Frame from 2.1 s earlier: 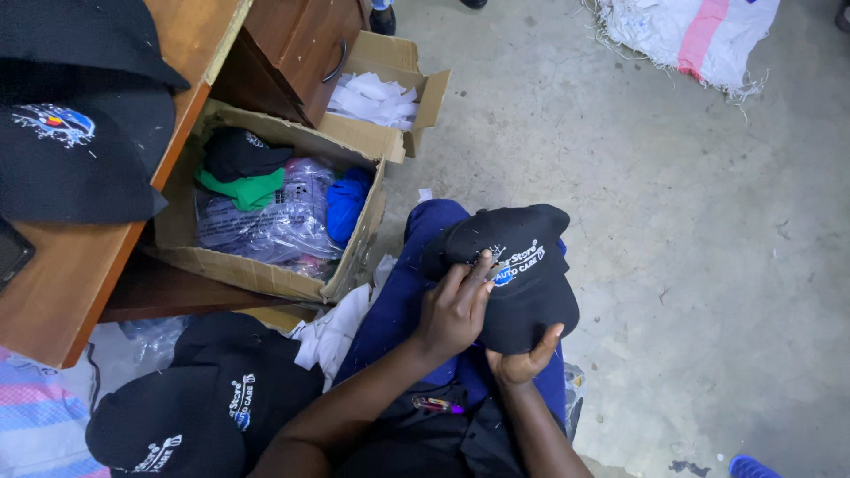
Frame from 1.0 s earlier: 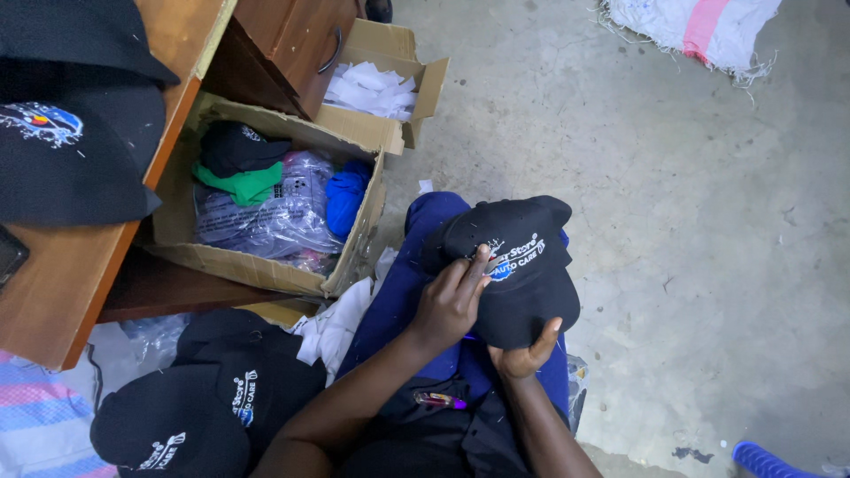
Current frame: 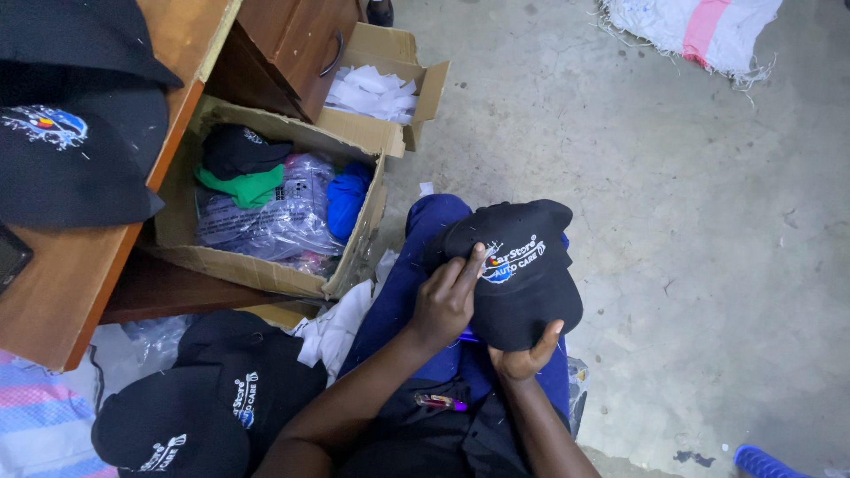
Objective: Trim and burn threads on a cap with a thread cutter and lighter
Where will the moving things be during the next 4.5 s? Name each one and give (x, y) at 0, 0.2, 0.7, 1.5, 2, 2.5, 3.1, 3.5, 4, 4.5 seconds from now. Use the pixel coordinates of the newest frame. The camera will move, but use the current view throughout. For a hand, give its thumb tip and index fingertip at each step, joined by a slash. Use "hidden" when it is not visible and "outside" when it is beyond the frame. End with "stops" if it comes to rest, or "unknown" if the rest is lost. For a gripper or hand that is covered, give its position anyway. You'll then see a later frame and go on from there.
black embroidered cap: (514, 266) (514, 262) (514, 264) (528, 254) (523, 251) (511, 258) (515, 260) (520, 251) (518, 246) (526, 249)
pink thread cutter: (478, 262) (479, 259) (479, 260) (479, 262) (475, 260) (479, 303) (478, 295) (496, 305) (513, 315) (519, 321)
left hand: (483, 277)/(487, 254) (482, 273)/(486, 250) (436, 239)/(430, 204) (484, 284)/(495, 256) (480, 277)/(491, 257) (487, 326)/(493, 335) (491, 302)/(510, 288) (486, 305)/(494, 270) (486, 325)/(507, 309) (458, 402)/(465, 405)
right hand: (559, 329)/(543, 288) (562, 325)/(547, 285) (567, 331)/(556, 285) (558, 339)/(509, 297) (564, 325)/(516, 278) (574, 323)/(524, 310) (577, 322)/(547, 280) (559, 305)/(546, 273) (543, 310)/(535, 305) (528, 306)/(531, 323)

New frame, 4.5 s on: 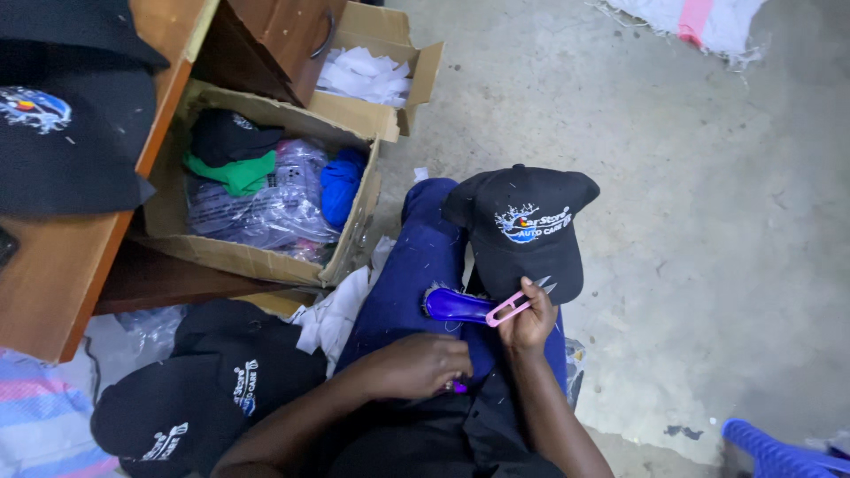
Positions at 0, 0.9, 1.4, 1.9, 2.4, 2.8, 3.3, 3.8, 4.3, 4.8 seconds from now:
pink thread cutter: (519, 303) (504, 309) (497, 314) (492, 315) (492, 316) (490, 314) (497, 314) (500, 310) (510, 305) (507, 306)
purple lighter: (456, 386) (451, 261) (456, 242) hidden hidden hidden hidden hidden (487, 305) (437, 379)
left hand: (461, 383)/(467, 386) (457, 258)/(469, 261) (457, 232)/(467, 263) (464, 223)/(471, 252) (464, 221)/(465, 252) (466, 219)/(461, 251) (467, 224)/(463, 251) (476, 231)/(468, 254) (486, 296)/(482, 325) (472, 376)/(478, 378)
right hand: (528, 288)/(531, 304) (510, 303)/(515, 291) (512, 305)/(524, 286) (504, 304)/(523, 280) (505, 307)/(523, 286) (501, 308)/(520, 286) (515, 306)/(533, 282) (516, 303)/(528, 283) (518, 300)/(520, 283) (505, 299)/(511, 285)

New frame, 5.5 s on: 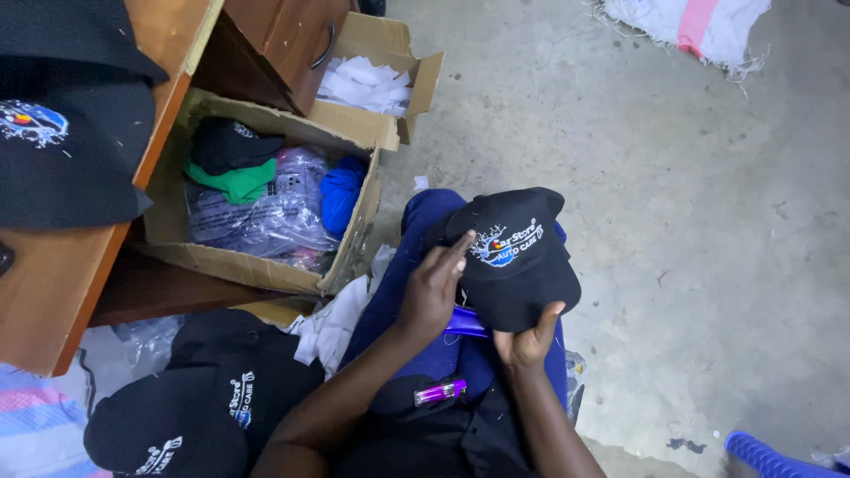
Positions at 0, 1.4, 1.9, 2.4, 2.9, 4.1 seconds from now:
left hand: (460, 271)/(474, 240) (480, 274)/(483, 248) (476, 274)/(483, 250) (476, 274)/(483, 249) (483, 275)/(487, 248) (478, 267)/(485, 246)

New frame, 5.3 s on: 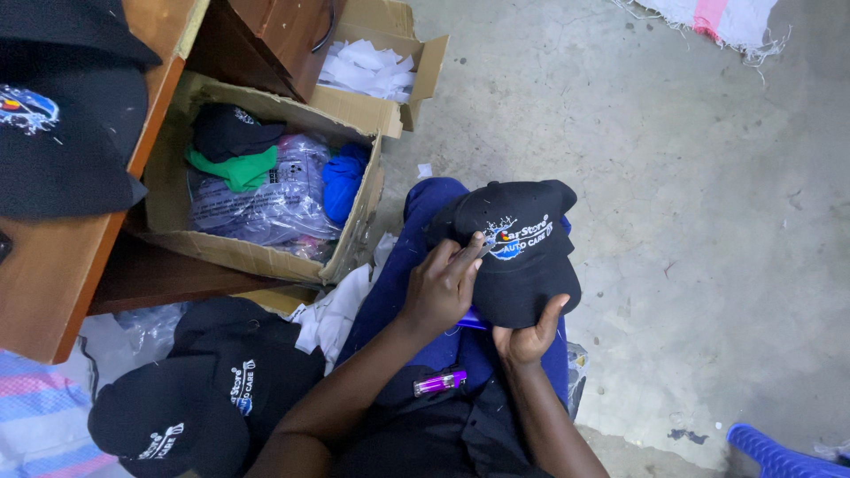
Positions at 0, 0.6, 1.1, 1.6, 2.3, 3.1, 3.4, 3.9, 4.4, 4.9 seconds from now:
black embroidered cap: (517, 248) (514, 248) (515, 249) (515, 249) (515, 250) (514, 233) (564, 241) (530, 188) (36, 12) hidden
black embroidered cap: hidden hidden hidden hidden hidden hidden hidden (590, 297) (590, 297) (520, 280)
pink thread cutter: (477, 251) (480, 253) (473, 255) (476, 253) (474, 246) hidden hidden (423, 188) (74, 89) (471, 235)
blue brush: (471, 319) (471, 319) (471, 319) (471, 319) (471, 319) (471, 319) (471, 319) (471, 319) (471, 319) (458, 355)
left hand: (480, 270)/(485, 244) (486, 269)/(492, 246) (476, 268)/(482, 248) (482, 265)/(487, 244) (475, 256)/(482, 236) (464, 219)/(468, 181) (504, 221)/(514, 189) (448, 187)/(452, 197) (89, 70)/(71, 85) (502, 245)/(507, 232)
right hand: (565, 303)/(553, 266) (565, 301)/(552, 261) (567, 302)/(555, 264) (564, 302)/(552, 264) (562, 304)/(552, 267) (488, 315)/(483, 293) (562, 303)/(579, 281) (618, 344)/(612, 307) (560, 325)/(567, 303) (438, 357)/(462, 330)

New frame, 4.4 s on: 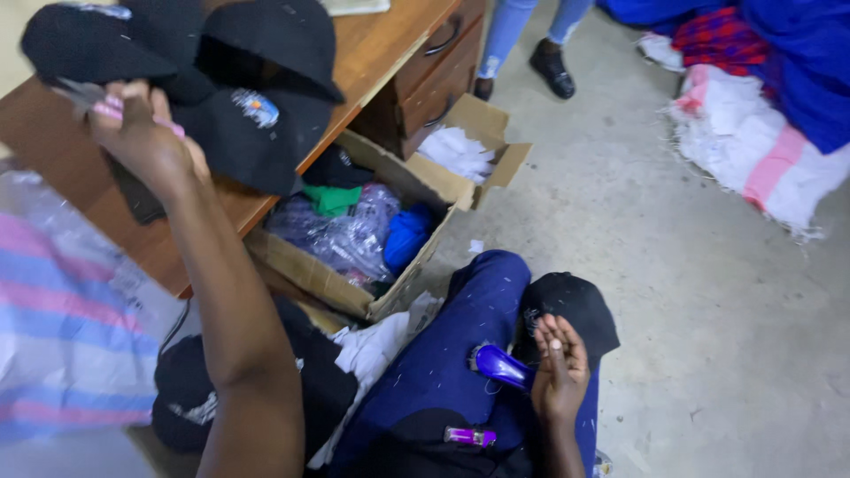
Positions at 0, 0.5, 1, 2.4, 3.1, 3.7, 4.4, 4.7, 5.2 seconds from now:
black embroidered cap: (571, 311) (522, 298) (484, 199) (473, 285) (473, 313) (502, 308) (486, 299) (484, 293) (493, 297)
pink thread cutter: (122, 109) (474, 259) hidden (413, 274) (404, 257) (447, 280) (444, 292) stops
blue brush: (502, 366) (466, 361) (472, 332) (463, 355) stops
left hand: (137, 93)/(121, 106) (503, 270)/(507, 258) (450, 193)/(439, 184) (468, 283)/(446, 274) (439, 261)/(426, 282) (464, 285)/(464, 279) (455, 314)/(449, 275) (448, 314)/(457, 280) (443, 318)/(469, 305)
right hand: (556, 350)/(563, 329) (437, 376)/(461, 351) (461, 351)/(469, 318) (463, 313)/(472, 283) (575, 334)/(528, 311) (564, 302)/(529, 283) (527, 319)/(497, 300) (528, 320)/(514, 313) (537, 334)/(507, 305)

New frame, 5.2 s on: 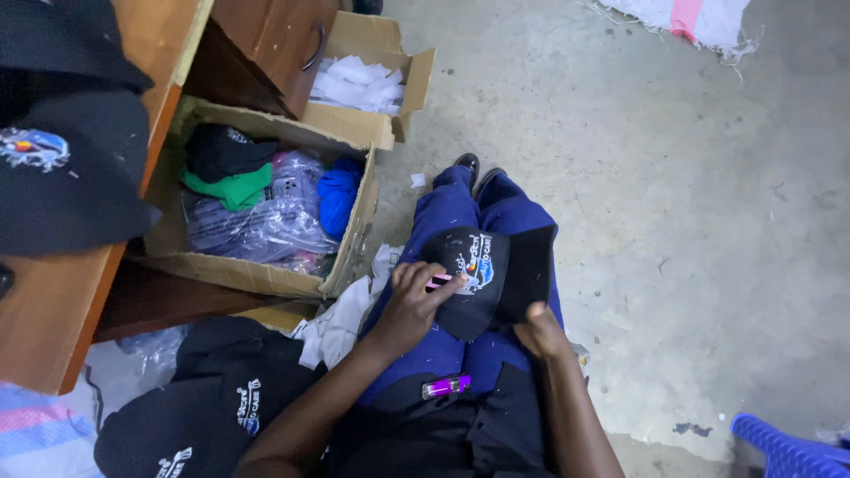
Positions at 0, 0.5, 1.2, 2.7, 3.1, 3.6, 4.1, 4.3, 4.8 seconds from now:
left hand: (442, 300)/(467, 285) (448, 304)/(463, 294) (448, 301)/(467, 292) (454, 301)/(468, 292) (456, 298)/(469, 288) (465, 299)/(477, 285) stops
right hand: (538, 306)/(506, 281) (543, 288)/(525, 286) (542, 290)/(522, 279) (543, 293)/(530, 274) (542, 291)/(528, 273) (541, 293)/(527, 274) (538, 290)/(529, 273) (523, 298)/(518, 274) (492, 304)/(492, 284)

